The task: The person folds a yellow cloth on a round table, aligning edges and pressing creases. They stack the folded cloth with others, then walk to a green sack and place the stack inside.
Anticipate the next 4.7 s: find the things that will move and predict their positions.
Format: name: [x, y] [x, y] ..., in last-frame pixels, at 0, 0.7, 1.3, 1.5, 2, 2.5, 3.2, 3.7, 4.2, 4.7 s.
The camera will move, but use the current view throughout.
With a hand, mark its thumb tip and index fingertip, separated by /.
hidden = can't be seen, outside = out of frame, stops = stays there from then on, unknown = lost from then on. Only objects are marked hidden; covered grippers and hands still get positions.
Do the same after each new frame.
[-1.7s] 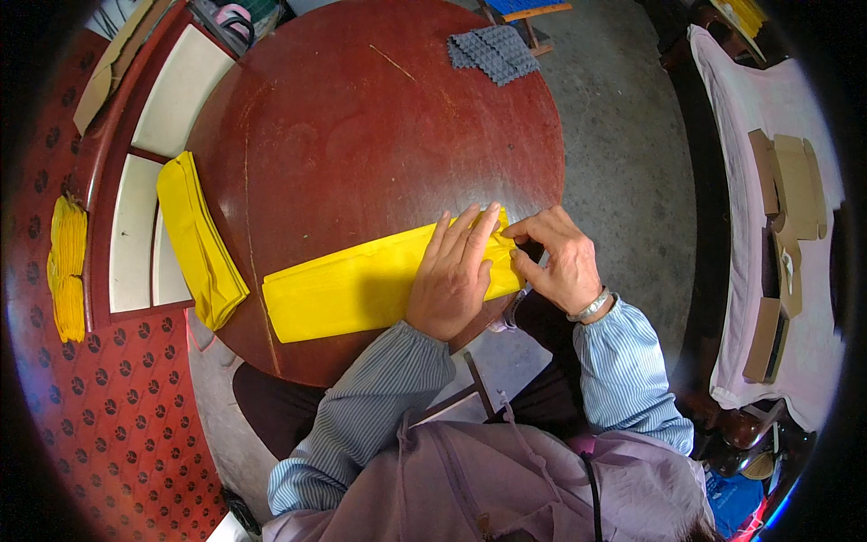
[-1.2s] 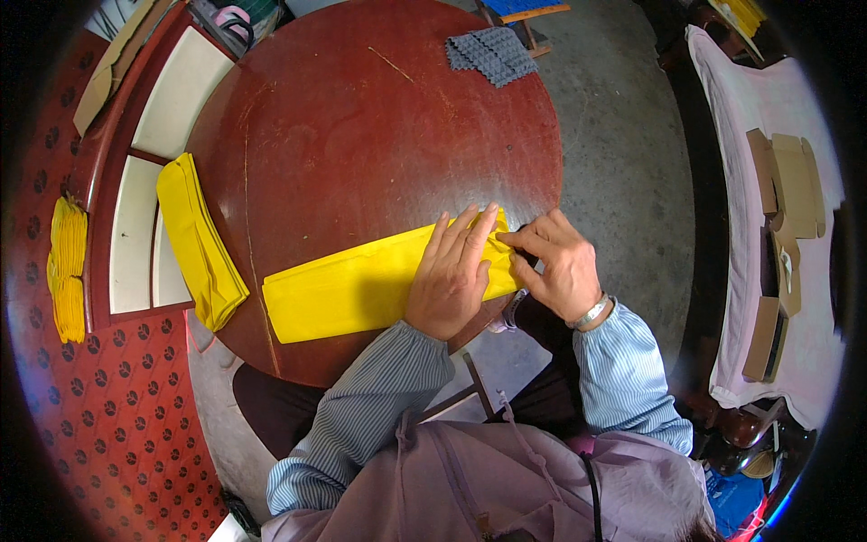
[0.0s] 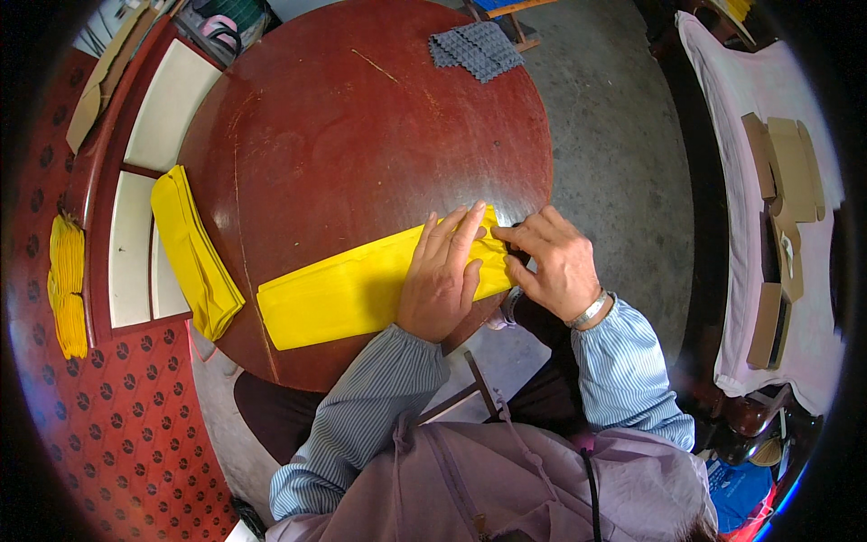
right hand: [515, 259]/[505, 234] [513, 259]/[508, 241] [516, 259]/[508, 240] [515, 259]/[507, 239] [514, 259]/[504, 232] [514, 260]/[507, 235] [505, 242]/[509, 229] [505, 232]/[513, 227] [517, 241]/[517, 233] [494, 286]/[493, 272]

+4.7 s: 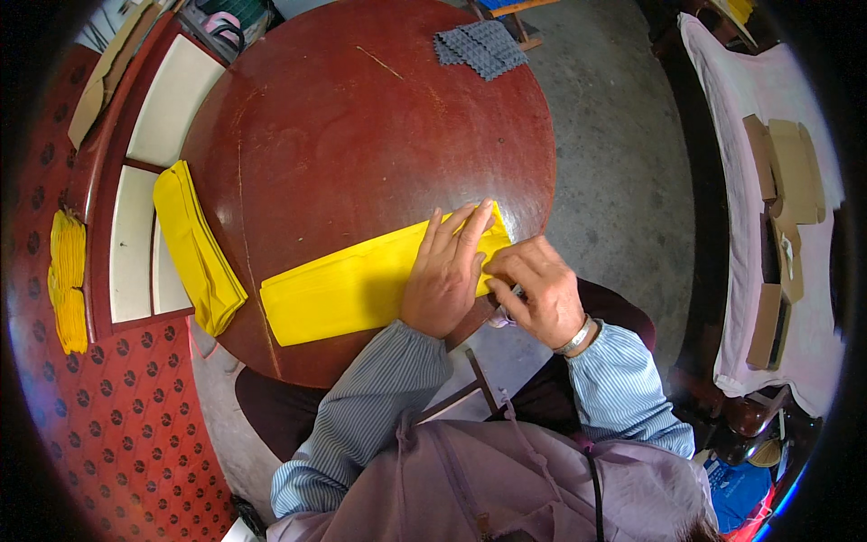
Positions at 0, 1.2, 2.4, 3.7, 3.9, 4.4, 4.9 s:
left hand: [481, 255]/[485, 201] [482, 257]/[486, 200] [481, 254]/[485, 200] [480, 254]/[484, 201] [480, 256]/[485, 201] [481, 236]/[450, 184] [405, 266]/[386, 215]
right hand: [498, 283]/[497, 269] [509, 254]/[508, 233] [509, 254]/[508, 234] [505, 241]/[508, 227] [507, 229]/[511, 219] [430, 263]/[453, 190] [450, 234]/[466, 178]

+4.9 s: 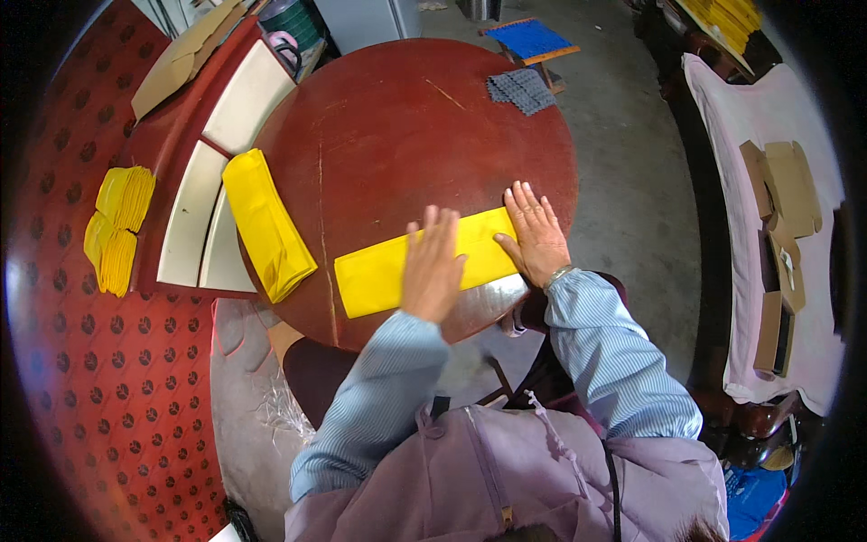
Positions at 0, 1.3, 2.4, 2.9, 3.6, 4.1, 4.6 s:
left hand: [459, 256]/[448, 211] [499, 274]/[497, 227] [498, 273]/[500, 227] [498, 271]/[498, 227] [501, 271]/[501, 227] [512, 265]/[492, 213] [410, 296]/[369, 255]
right hand: [495, 234]/[509, 191] [515, 218]/[515, 179] [538, 240]/[528, 210] [542, 237]/[533, 208] [514, 268]/[513, 213] [491, 251]/[498, 196] unknown

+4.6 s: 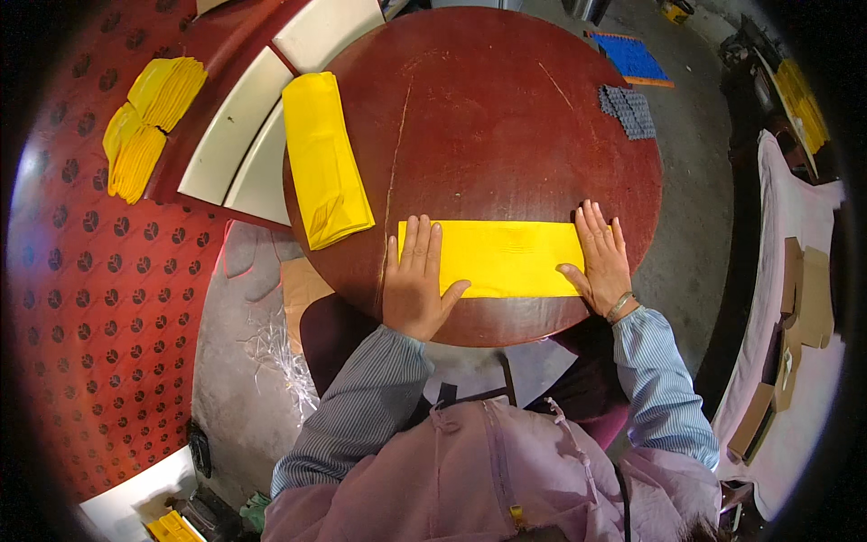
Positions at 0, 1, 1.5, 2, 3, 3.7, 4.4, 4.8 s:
single folded yellow cloth: [494, 259] [481, 319] [446, 325] [298, 135] [335, 161] [333, 157] [335, 155] [343, 151]
left hand: [462, 280]/[434, 224] [415, 308]/[375, 301] [371, 324]/[363, 292] [264, 68]/[277, 60] [311, 102]/[310, 97] [316, 110]/[286, 90] [376, 144]/[345, 113] [378, 145]/[343, 112]

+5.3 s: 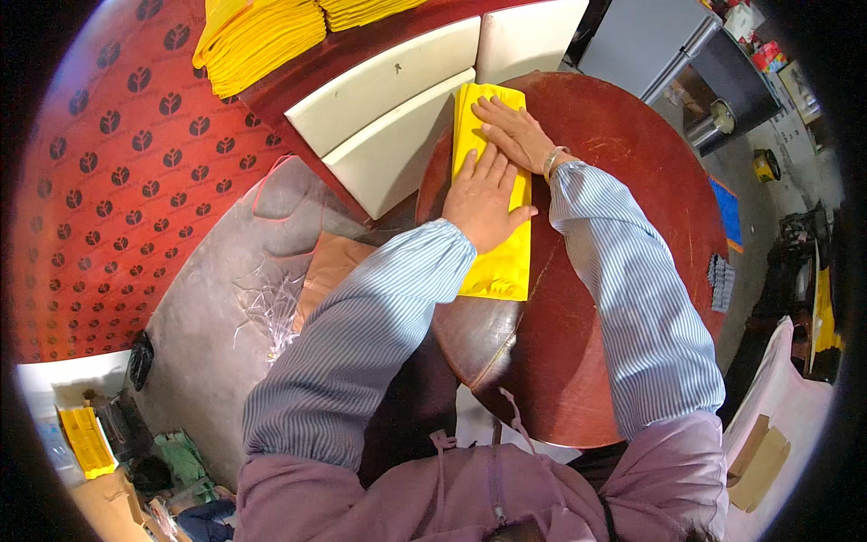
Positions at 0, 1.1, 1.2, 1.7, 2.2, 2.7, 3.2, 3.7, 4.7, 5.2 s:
single folded yellow cloth: [492, 190] [486, 187] [486, 186] [485, 192] [473, 195] [468, 192] [488, 177] [481, 183] stops
small stack of folded yellow cloths: [489, 194] [480, 189] [480, 189] [486, 194] [474, 197] [471, 194] [489, 180] [480, 186] stops
left hand: [531, 211]/[511, 156] [549, 294]/[541, 239] [552, 295]/[545, 237] [469, 119]/[450, 94] [456, 108]/[449, 114] [461, 147]/[449, 111] [501, 299]/[499, 233] [472, 365]/[487, 327] [433, 474]/[457, 463] [442, 465]/[442, 461]
right hand: [480, 129]/[472, 107] [478, 141]/[476, 112] [478, 140]/[477, 111] [521, 115]/[531, 96] [518, 107]/[523, 91] [534, 152]/[533, 135] [567, 265]/[565, 239] [555, 443]/[554, 442] [643, 265]/[646, 279] [589, 308]/[581, 331]

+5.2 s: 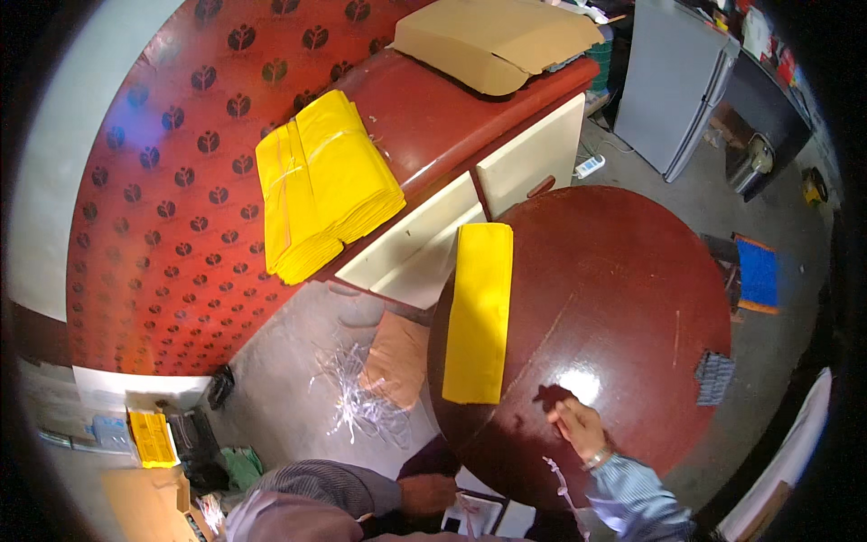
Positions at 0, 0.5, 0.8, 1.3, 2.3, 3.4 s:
single folded yellow cloth: [478, 312] [485, 311] [492, 326] [472, 341] stops
small stack of folded yellow cloths: [478, 314] [486, 314] [492, 330] [472, 344] stops
left hand: [441, 500]/[443, 497] [474, 355]/[454, 340] [489, 377]/[475, 361] [295, 268]/[270, 259] [361, 284]/[345, 199] [340, 208]/[331, 173]
right hand: [558, 406]/[552, 421] [498, 350]/[520, 330] [509, 372]/[521, 354] [461, 245]/[505, 225] [412, 188]/[433, 185] [369, 163]/[388, 129]

